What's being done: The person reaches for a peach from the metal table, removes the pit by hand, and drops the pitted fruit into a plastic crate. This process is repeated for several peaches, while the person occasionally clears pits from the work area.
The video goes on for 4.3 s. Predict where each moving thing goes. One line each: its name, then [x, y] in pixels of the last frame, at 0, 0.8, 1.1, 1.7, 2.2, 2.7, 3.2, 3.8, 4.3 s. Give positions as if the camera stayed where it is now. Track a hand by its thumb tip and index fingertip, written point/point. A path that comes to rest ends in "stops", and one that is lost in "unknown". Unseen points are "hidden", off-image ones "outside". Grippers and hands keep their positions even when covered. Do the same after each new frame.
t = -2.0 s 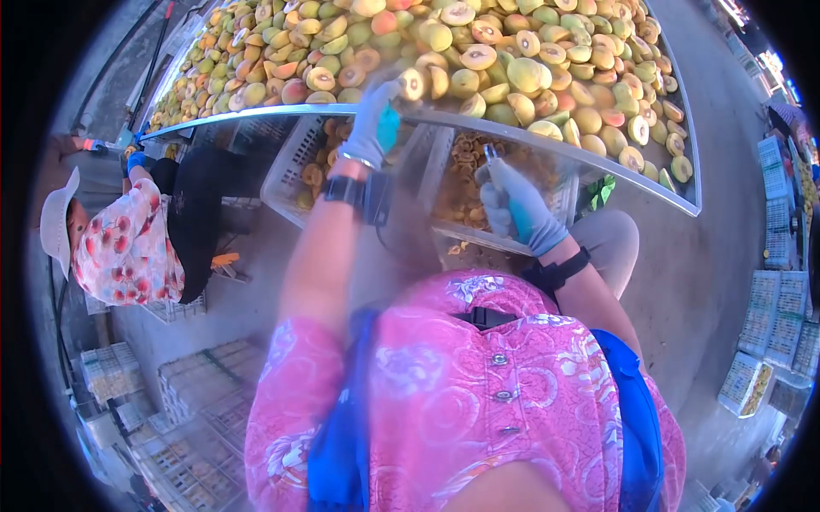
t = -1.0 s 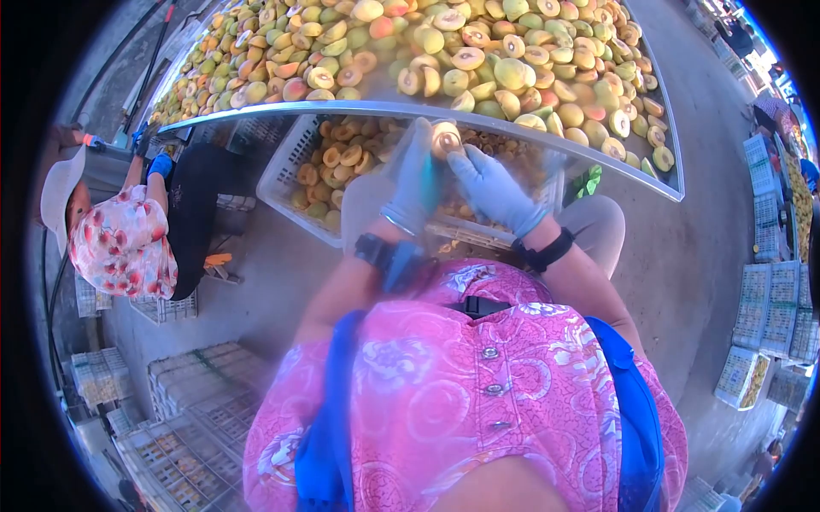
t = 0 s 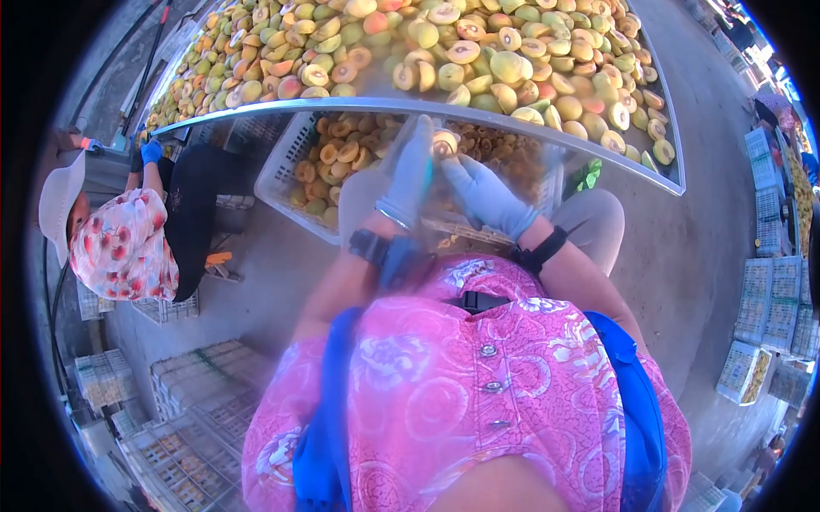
yellow peach half: [443, 143] [442, 134] [446, 141] [441, 150] [446, 150] [447, 161] [452, 166] [454, 185] [469, 176]
left hand: [424, 121]/[450, 137] [417, 126]/[444, 116] [429, 128]/[449, 122] [410, 118]/[443, 131] [413, 121]/[450, 139] [427, 115]/[453, 147] [434, 123]/[454, 158] [437, 149]/[464, 166] [456, 135]/[482, 161]
right hand: [446, 163]/[440, 167] [457, 159]/[448, 168] [457, 157]/[445, 161] [448, 170]/[438, 180] [449, 170]/[438, 183] [455, 176]/[441, 199] [459, 177]/[452, 204] [457, 198]/[458, 220] [480, 191]/[472, 212]

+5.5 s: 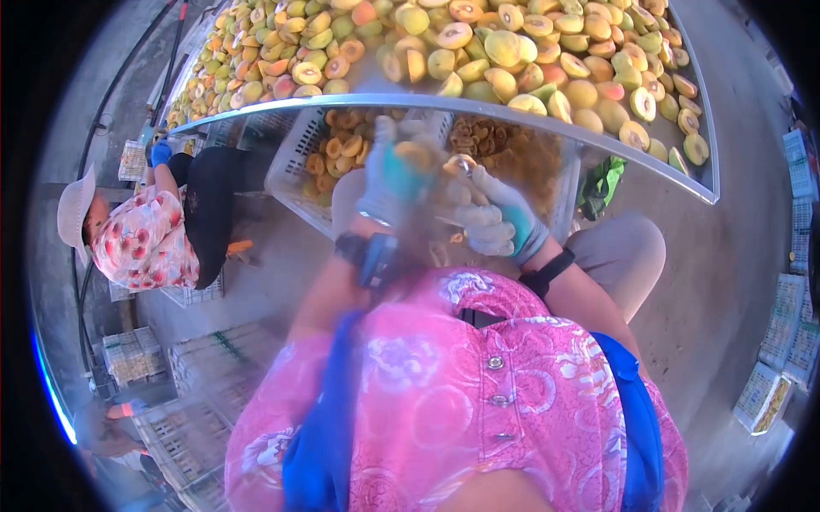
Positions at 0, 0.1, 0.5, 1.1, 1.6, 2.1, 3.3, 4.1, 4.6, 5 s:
metal pitting tool: [464, 168] [459, 162] [467, 152] [469, 157] [470, 162] [502, 136] [495, 146] [488, 159] [485, 165] hidden
yellow peach half: [413, 155] [368, 146] hidden hidden hidden hidden hidden hidden hidden hidden
yellow peach half: [395, 67] [395, 67] [395, 67] [395, 67] [397, 66] [463, 131] [481, 140] [487, 145] [482, 152] [483, 154]
left hand: [386, 120]/[409, 129] [362, 118]/[380, 120] [456, 151]/[462, 146] [398, 75]/[381, 56] [407, 77]/[386, 57] [470, 145]/[483, 125] [464, 118]/[487, 120] [463, 106]/[492, 131] [461, 109]/[495, 138] [471, 114]/[495, 148]
right hand: [480, 174]/[472, 199] [466, 168]/[445, 188] [462, 177]/[470, 166] [495, 182]/[506, 169] [461, 180]/[474, 163] [483, 149]/[496, 126] [492, 166]/[487, 159] [486, 168]/[471, 177] [486, 174]/[471, 196] [484, 178]/[470, 200]

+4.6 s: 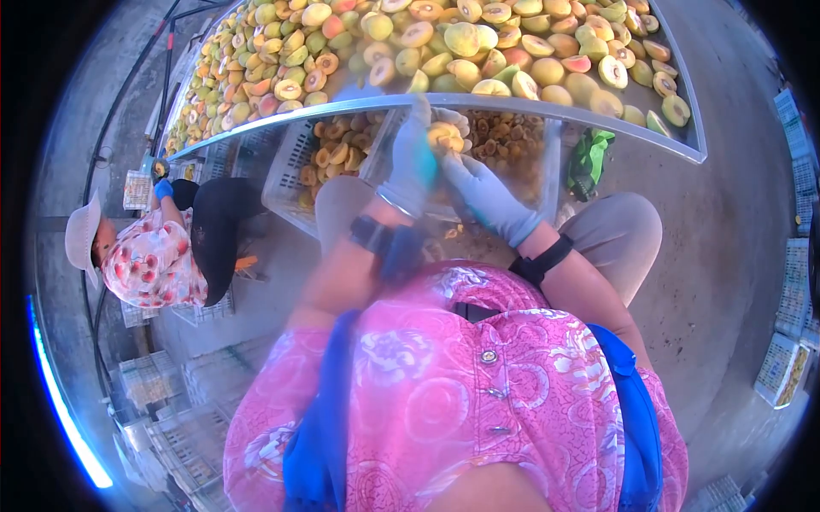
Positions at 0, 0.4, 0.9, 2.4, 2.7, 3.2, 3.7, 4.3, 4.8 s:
metal pitting tool: [447, 150] hidden hidden hidden [431, 140] [427, 136] [429, 125] [451, 135] [449, 148]
yellow peach half: [445, 138] [446, 140] [444, 145] [423, 147] [339, 144] hidden hidden hidden hidden
yellow peach half: [382, 72] [382, 72] [382, 72] [382, 72] [382, 72] [381, 70] [395, 96] [444, 126] [448, 131]
left hand: [417, 100]/[455, 123] [427, 103]/[458, 133] [418, 106]/[457, 132] [394, 115]/[425, 127] [318, 128]/[338, 122] [388, 77]/[368, 65] [386, 86]/[398, 77] [417, 104]/[446, 100] [421, 95]/[457, 115]
right hand: [447, 158]/[439, 182] [447, 162]/[439, 186] [443, 164]/[433, 186] [430, 163]/[433, 193] [443, 146]/[430, 162] [437, 137]/[430, 160] [436, 136]/[424, 147] [453, 150]/[444, 159] [449, 158]/[437, 173]

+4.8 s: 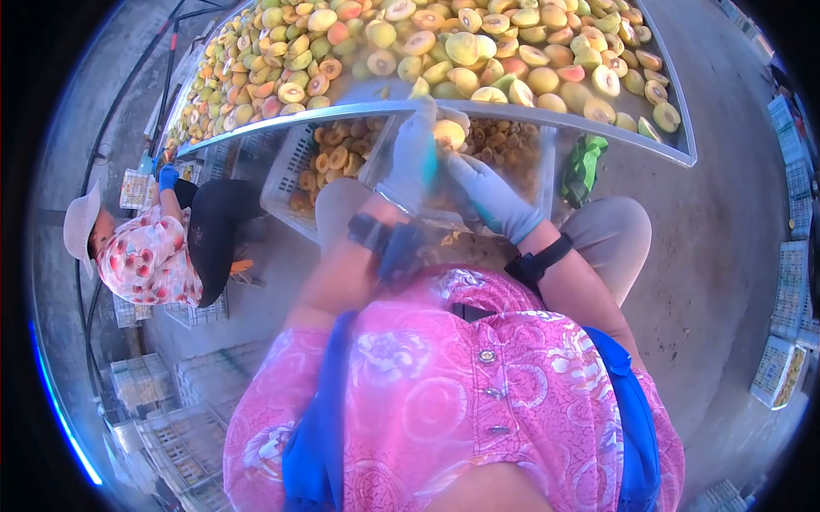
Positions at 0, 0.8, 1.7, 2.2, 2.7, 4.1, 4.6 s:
metal pitting tool: [448, 150] [443, 147] [445, 128] [447, 131] [449, 141] [441, 162] [440, 162]
yellow peach half: [448, 134] [397, 133] hidden hidden hidden hidden hidden
yellow-green peach half: [419, 88] [419, 88] [413, 85] [432, 104] [440, 129] [436, 151] [436, 151]
left hand: [424, 99]/[457, 119] [361, 108]/[402, 109] [414, 92]/[397, 78] [426, 107]/[434, 89] [410, 108]/[450, 114] [414, 113]/[450, 131] [413, 111]/[455, 133]
right hand: [449, 159]/[436, 173] [464, 151]/[451, 172] [461, 140]/[438, 157] [450, 147]/[440, 157] [449, 155]/[448, 160] [451, 169]/[437, 190] [449, 170]/[435, 189]

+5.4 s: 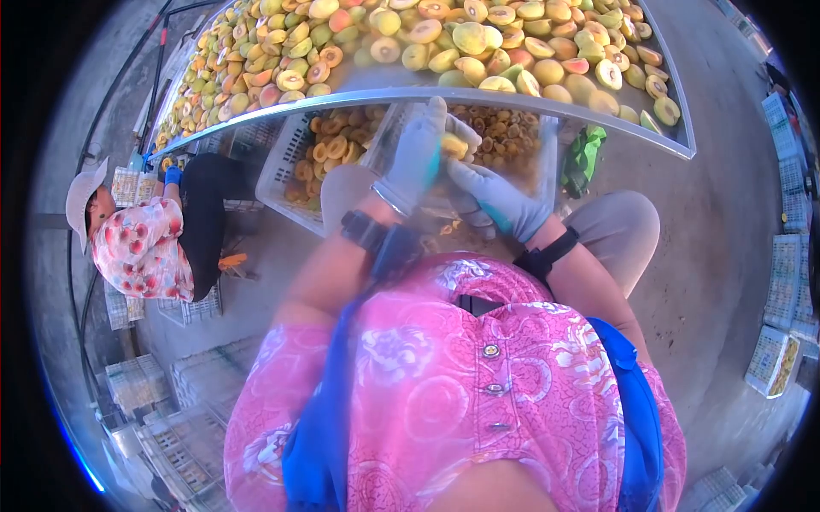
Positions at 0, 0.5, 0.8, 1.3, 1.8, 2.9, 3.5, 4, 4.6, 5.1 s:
metal pitting tool: hidden hidden [437, 148] [449, 130] [440, 128] [459, 118] [460, 117] [458, 127] [461, 136] [457, 138]
yellow-green peach half: [452, 145] [438, 141] [438, 138] [328, 135] hidden hidden hidden hidden hidden hidden
yellow peach half: [386, 50] [386, 50] [386, 50] [386, 50] [388, 47] [443, 109] [449, 113] [451, 116] [457, 122] [452, 124]
left hand: [436, 99]/[466, 139] [417, 98]/[452, 131] [407, 101]/[453, 122] [320, 99]/[322, 94] [394, 53]/[374, 39] [423, 90]/[444, 88] [425, 95]/[454, 92] [429, 92]/[457, 99] [433, 87]/[466, 106] [429, 96]/[452, 111]
right hand: [456, 163]/[450, 187] [448, 161]/[445, 185] [452, 152]/[448, 176] [464, 135]/[448, 151] [453, 137]/[436, 152] [460, 128]/[448, 125] [462, 130]/[449, 132] [461, 138]/[447, 149] [465, 142]/[451, 159] [459, 147]/[446, 166]

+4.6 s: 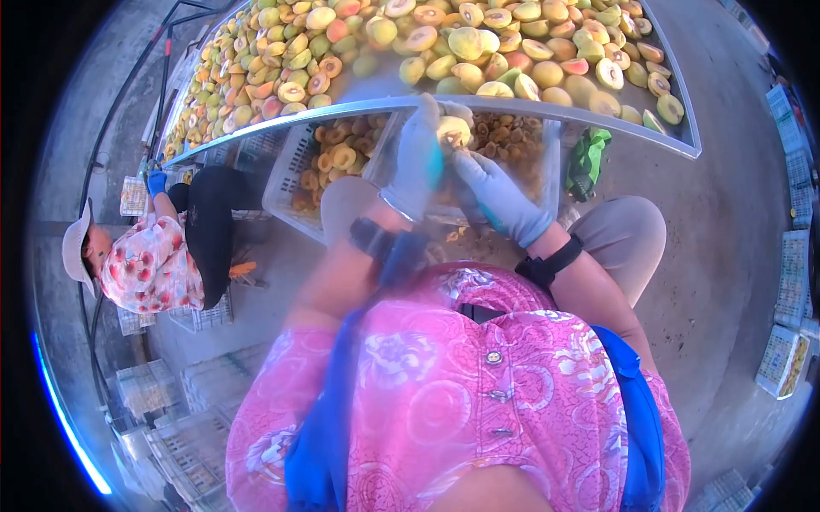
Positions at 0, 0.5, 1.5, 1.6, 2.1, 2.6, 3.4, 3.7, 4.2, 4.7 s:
metal pitting tool: [456, 146] [452, 149] [443, 154] [438, 155] hidden hidden hidden hidden [396, 140] [449, 147]
yellow peach half: [452, 132] [447, 134] [437, 143] [434, 145] [434, 152] [422, 170] [392, 172] [379, 172] [352, 153] hidden
left hand: [426, 97]/[461, 115] [423, 107]/[448, 121] [417, 97]/[449, 124] [414, 99]/[449, 127] [410, 104]/[449, 133] [415, 123]/[442, 159] [385, 128]/[420, 165] [361, 129]/[404, 158] [332, 131]/[359, 131] [403, 63]/[381, 58]
right hand: [461, 153]/[448, 170] [454, 159]/[442, 178] [456, 160]/[450, 187] [454, 160]/[448, 188] [438, 173]/[431, 195] [417, 187]/[407, 209] [403, 188]/[404, 213] [400, 186]/[394, 214] [418, 147]/[401, 175] [451, 145]/[456, 170]

